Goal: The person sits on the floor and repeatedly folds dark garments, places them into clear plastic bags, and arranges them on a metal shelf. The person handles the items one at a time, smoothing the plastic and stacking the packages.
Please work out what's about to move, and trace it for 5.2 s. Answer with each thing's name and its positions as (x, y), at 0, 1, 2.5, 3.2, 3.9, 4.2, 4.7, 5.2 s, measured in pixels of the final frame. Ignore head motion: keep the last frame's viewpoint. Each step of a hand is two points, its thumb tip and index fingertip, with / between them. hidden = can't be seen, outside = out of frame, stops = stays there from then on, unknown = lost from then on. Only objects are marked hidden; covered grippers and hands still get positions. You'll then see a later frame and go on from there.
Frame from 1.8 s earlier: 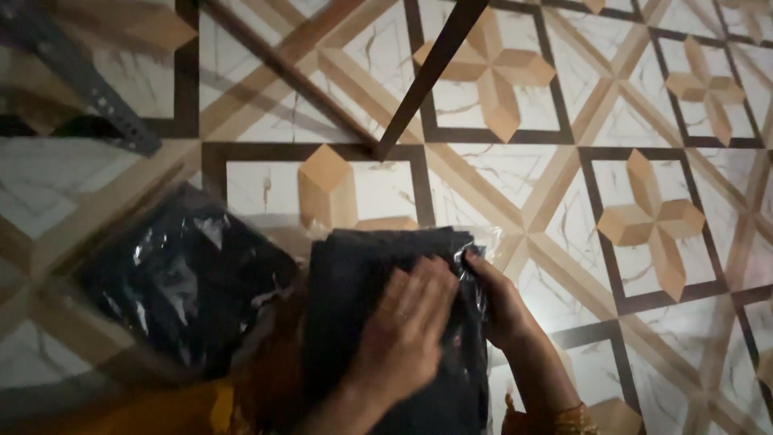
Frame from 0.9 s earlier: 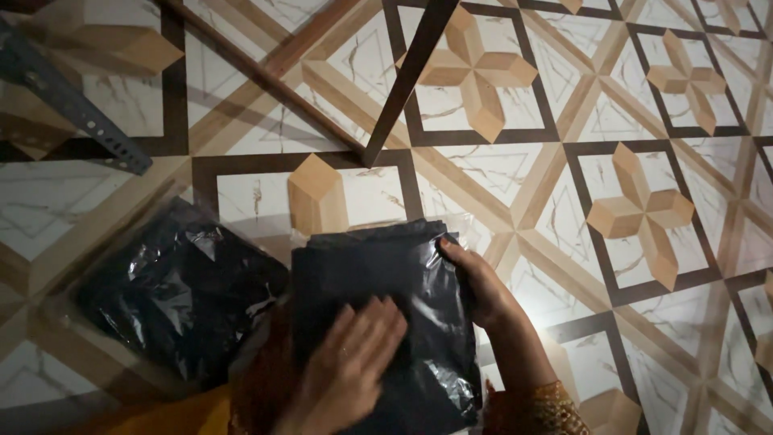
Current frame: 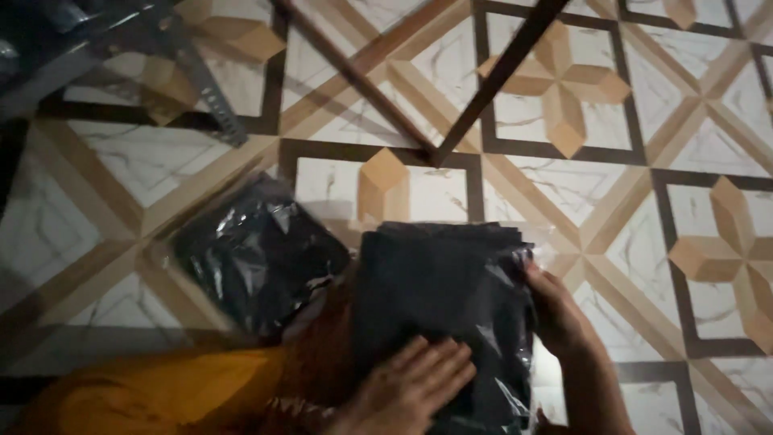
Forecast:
bagged black garment with white logo: (443, 324) (450, 317) (445, 290) (428, 318) (431, 314) (504, 262) (423, 299) (340, 274)
small black wiping cloth: (429, 362) (466, 382) (436, 363) (408, 270) (372, 247) (355, 258) (329, 274) hidden
left hand: (446, 409)/(471, 357) (448, 402)/(485, 372) (448, 416)/(473, 376) (420, 316)/(445, 266) (380, 256)/(373, 236) (370, 219)/(369, 209) (326, 257)/(337, 252) (215, 249)/(244, 238)
right hand: (531, 270)/(506, 270) (518, 300)/(505, 292) (498, 321)/(488, 315) (472, 372)/(467, 344) (476, 308)/(473, 288) (582, 307)/(597, 286) (501, 326)/(508, 302) (394, 288)/(399, 259)

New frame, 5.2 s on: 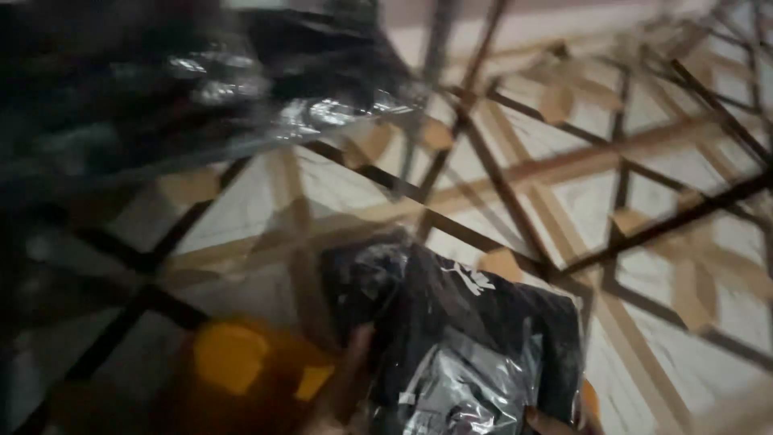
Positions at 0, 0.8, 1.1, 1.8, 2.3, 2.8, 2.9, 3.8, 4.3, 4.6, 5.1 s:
bagged black garment with white logo: (477, 356) outside outside outside outside outside outside hidden hidden hidden hidden
bagged black garment with waistband: (360, 278) (360, 278) hidden hidden hidden hidden hidden (369, 293) (402, 305) (489, 349) (499, 377)
small black wiping cloth: hidden hidden hidden outside outside (30, 254) (72, 284) (255, 296) (328, 301) (407, 391) (425, 320)
left hand: (388, 307)/(403, 306) outside outside outside outside outside/(16, 234) (24, 257)/(53, 234) (339, 297)/(345, 303) (339, 296)/(352, 291) (398, 377)/(406, 369) (432, 335)/(425, 314)
right hand: (521, 393)/(526, 366) (29, 147)/(62, 66) outside outside/(17, 108) outside outside outside (407, 291)/(428, 285) (443, 293)/(450, 277) (575, 386)/(564, 338) (553, 414)/(560, 375)

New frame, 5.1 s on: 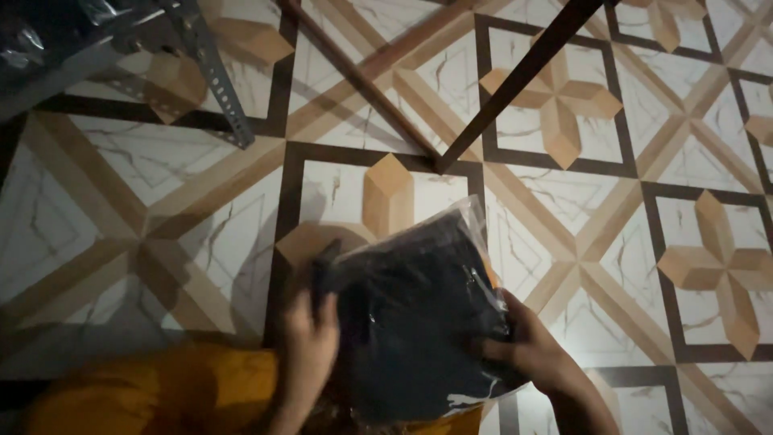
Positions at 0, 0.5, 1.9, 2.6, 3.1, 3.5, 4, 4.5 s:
bagged black garment with waistband: (417, 317) (426, 319) (416, 310) (410, 300) (398, 301) (432, 304) (438, 336) (425, 330)
small black wiping cloth: (324, 278) (368, 260) (380, 322) (429, 341) (439, 382) (391, 341) (410, 275) (431, 279)
left hand: (336, 293)/(322, 270) (382, 288)/(381, 244) (396, 357)/(412, 325) (423, 359)/(452, 324) (445, 429)/(465, 407) (413, 400)/(425, 362) (418, 341)/(423, 279) (445, 305)/(460, 267)
right hand: (475, 342)/(475, 294) (479, 362)/(476, 308) (478, 357)/(474, 303) (488, 347)/(482, 302) (494, 311)/(478, 310) (507, 335)/(511, 318) (517, 382)/(511, 334) (507, 315)/(498, 305)

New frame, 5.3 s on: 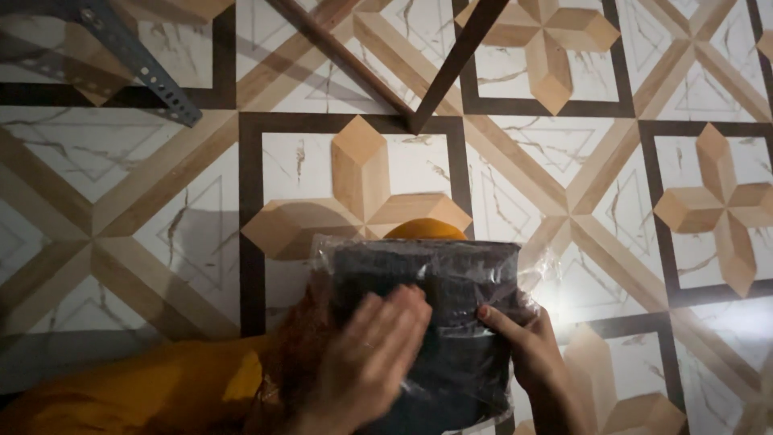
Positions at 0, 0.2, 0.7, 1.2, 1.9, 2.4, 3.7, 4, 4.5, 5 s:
bagged black garment with waistband: (420, 332) (418, 333) (426, 333) (431, 320) (430, 318) (425, 318) (431, 316) (423, 319) (406, 320) (404, 314)
small black wiping cloth: (386, 308) (364, 280) (386, 284) (379, 262) (406, 343) (388, 320) (400, 369) (405, 277) (444, 239) (425, 244)
left hand: (401, 333)/(421, 304) (385, 321)/(404, 284) (402, 320)/(423, 289) (391, 295)/(411, 261) (429, 388)/(440, 351) (402, 349)/(425, 317) (420, 417)/(432, 368) (416, 314)/(438, 277) (458, 276)/(472, 234) (430, 285)/(454, 249)
right hand: (485, 312)/(484, 296) (485, 306)/(481, 289) (485, 298)/(478, 283) (498, 278)/(486, 271) (456, 287)/(436, 248) (449, 280)/(438, 250) (457, 279)/(443, 251) (502, 278)/(530, 248) (484, 306)/(490, 278) (513, 289)/(488, 268)

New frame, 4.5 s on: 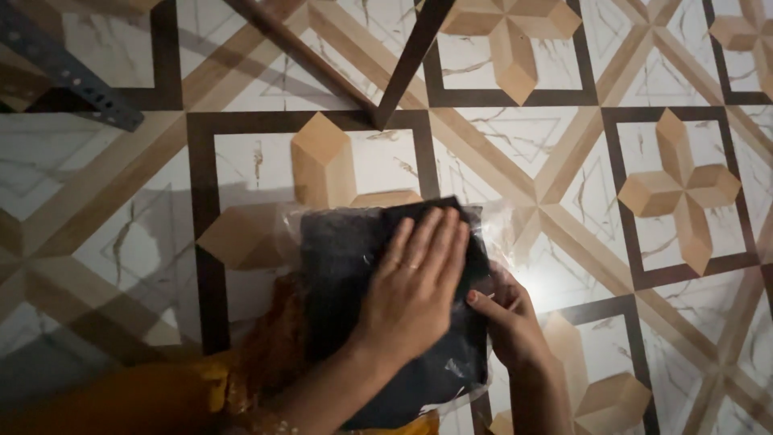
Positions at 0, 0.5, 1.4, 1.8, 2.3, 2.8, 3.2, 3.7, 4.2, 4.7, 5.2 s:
bagged black garment with waistband: (394, 314) (392, 309) (392, 300) (392, 302) (393, 299) (396, 299) (410, 296) (411, 293) (403, 300) (398, 304) (403, 296)
small black wiping cloth: (435, 236) (414, 241) (426, 386) (451, 371) (436, 320) (383, 300) (365, 359) (343, 312) (347, 266) (336, 235) (316, 279)
left hand: (450, 274)/(465, 230) (420, 284)/(445, 245) (444, 428)/(454, 375) (458, 411)/(474, 367) (439, 356)/(464, 324) (392, 343)/(419, 310) (379, 401)/(400, 360) (340, 343)/(369, 314) (350, 302)/(371, 263) (355, 278)/(368, 229) (332, 324)/(336, 264)
right hand: (473, 298)/(478, 268) (503, 282)/(477, 260) (494, 277)/(472, 261) (497, 277)/(476, 258) (501, 279)/(471, 269) (459, 300)/(549, 244) (411, 283)/(406, 247) (421, 275)/(411, 242) (422, 278)/(411, 246) (427, 279)/(415, 251) (478, 269)/(512, 239)

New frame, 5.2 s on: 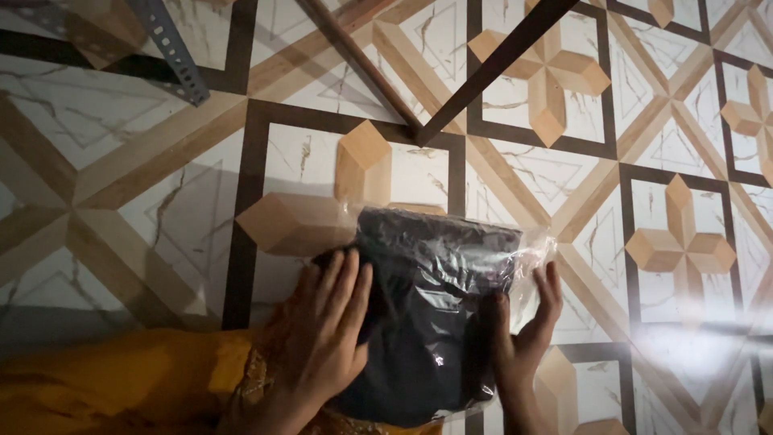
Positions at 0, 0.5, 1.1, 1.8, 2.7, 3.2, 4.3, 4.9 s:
bagged black garment with waistband: (425, 314) (420, 316) (441, 287) (399, 345) (414, 348) (402, 341) stops
small black wiping cloth: (344, 284) (466, 240) (345, 210) (262, 333) (396, 245) (417, 264) (463, 304) (428, 324)
left hand: (351, 330)/(367, 271) (482, 264)/(490, 235) (359, 213)/(367, 227) (238, 319)/(247, 300) (411, 307)/(430, 234) (434, 321)/(461, 260) (461, 343)/(496, 309) (413, 363)/(457, 323)
right hand: (499, 298)/(537, 274) (502, 284)/(498, 270) (527, 277)/(531, 258) (441, 418)/(448, 423) (419, 349)/(469, 293) (507, 318)/(491, 304) (529, 329)/(496, 313) (507, 320)/(504, 300)

